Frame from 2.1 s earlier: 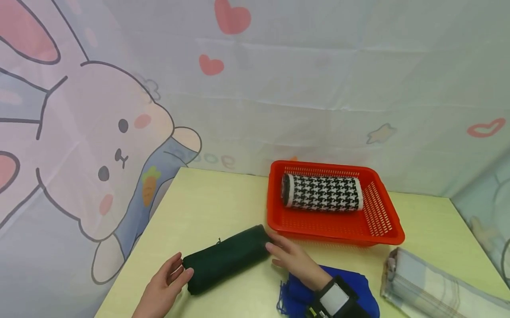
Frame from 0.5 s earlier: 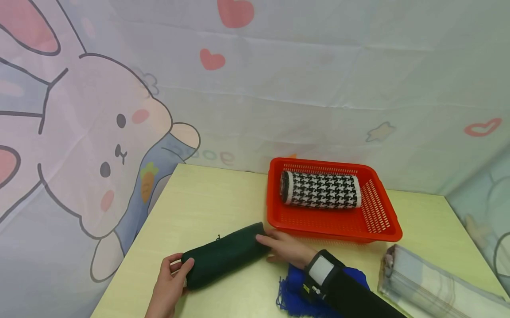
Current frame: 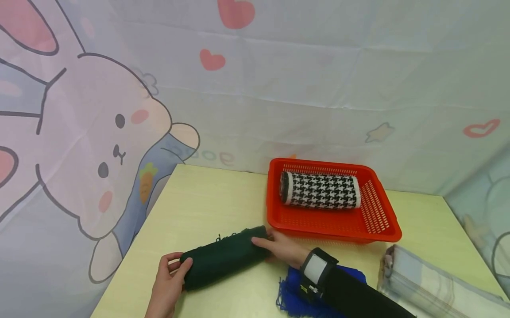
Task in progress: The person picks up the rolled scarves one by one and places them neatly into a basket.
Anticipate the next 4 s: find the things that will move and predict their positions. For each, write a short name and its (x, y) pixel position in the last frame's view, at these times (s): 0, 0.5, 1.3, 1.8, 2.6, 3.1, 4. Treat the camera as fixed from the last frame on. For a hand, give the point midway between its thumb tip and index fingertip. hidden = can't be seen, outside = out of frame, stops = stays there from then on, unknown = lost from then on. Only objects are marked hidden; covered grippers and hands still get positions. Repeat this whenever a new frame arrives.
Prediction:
dark green rolled scarf: (226, 258) (224, 260) (218, 259) (217, 252) (245, 229) (274, 220) (316, 208)
left hand: (199, 246) (196, 248) (188, 245) (183, 236) (208, 211) (235, 201) (276, 186)
right hand: (264, 230) (261, 231) (261, 231) (260, 224) (292, 210) (319, 205) (358, 200)

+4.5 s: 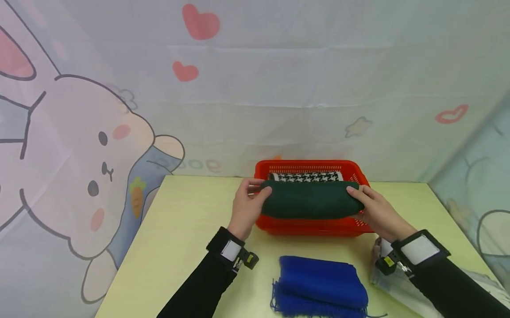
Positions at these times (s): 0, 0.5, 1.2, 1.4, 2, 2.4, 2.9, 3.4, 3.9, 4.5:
dark green rolled scarf: (311, 200) (315, 199) (317, 199) (317, 203) (315, 209) (317, 212) stops
left hand: (273, 183) (279, 181) (285, 182) (287, 186) (289, 192) (289, 195) (289, 199) (288, 200) (289, 205) (290, 206)
right hand: (348, 189) (349, 189) (348, 189) (344, 190) (341, 195) (343, 199) (342, 201) stops

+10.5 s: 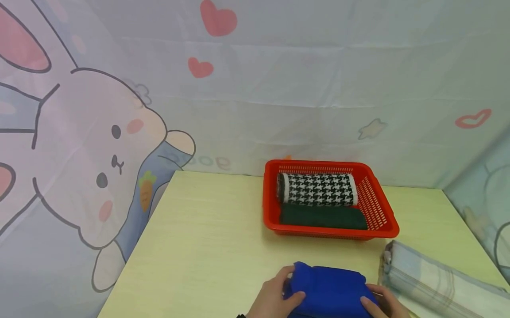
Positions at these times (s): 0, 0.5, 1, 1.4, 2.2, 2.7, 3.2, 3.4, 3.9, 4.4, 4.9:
blue fringed scarf: (330, 292) (328, 290) (327, 290) (327, 290) (325, 288) (324, 287) (325, 285) (325, 281) (324, 271) (324, 260) (322, 249)
left hand: (305, 272) (302, 265) (301, 265) (301, 264) (299, 263) (297, 263) (297, 258) (296, 255) (294, 244) (293, 233) (290, 222)
right hand: (359, 278) (358, 277) (357, 276) (356, 277) (353, 274) (352, 273) (355, 269) (357, 265) (359, 253) (359, 241) (358, 230)

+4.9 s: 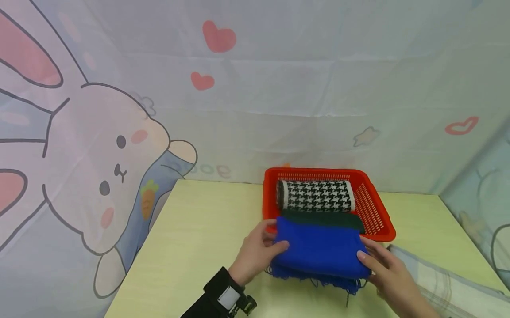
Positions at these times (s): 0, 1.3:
blue fringed scarf: (320, 252) (318, 218)
left hand: (289, 226) (288, 194)
right hand: (356, 234) (354, 203)

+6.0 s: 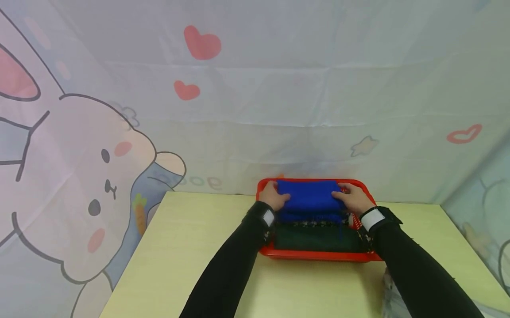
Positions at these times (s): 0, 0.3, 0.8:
right hand: (337, 186) (340, 184) (344, 177)

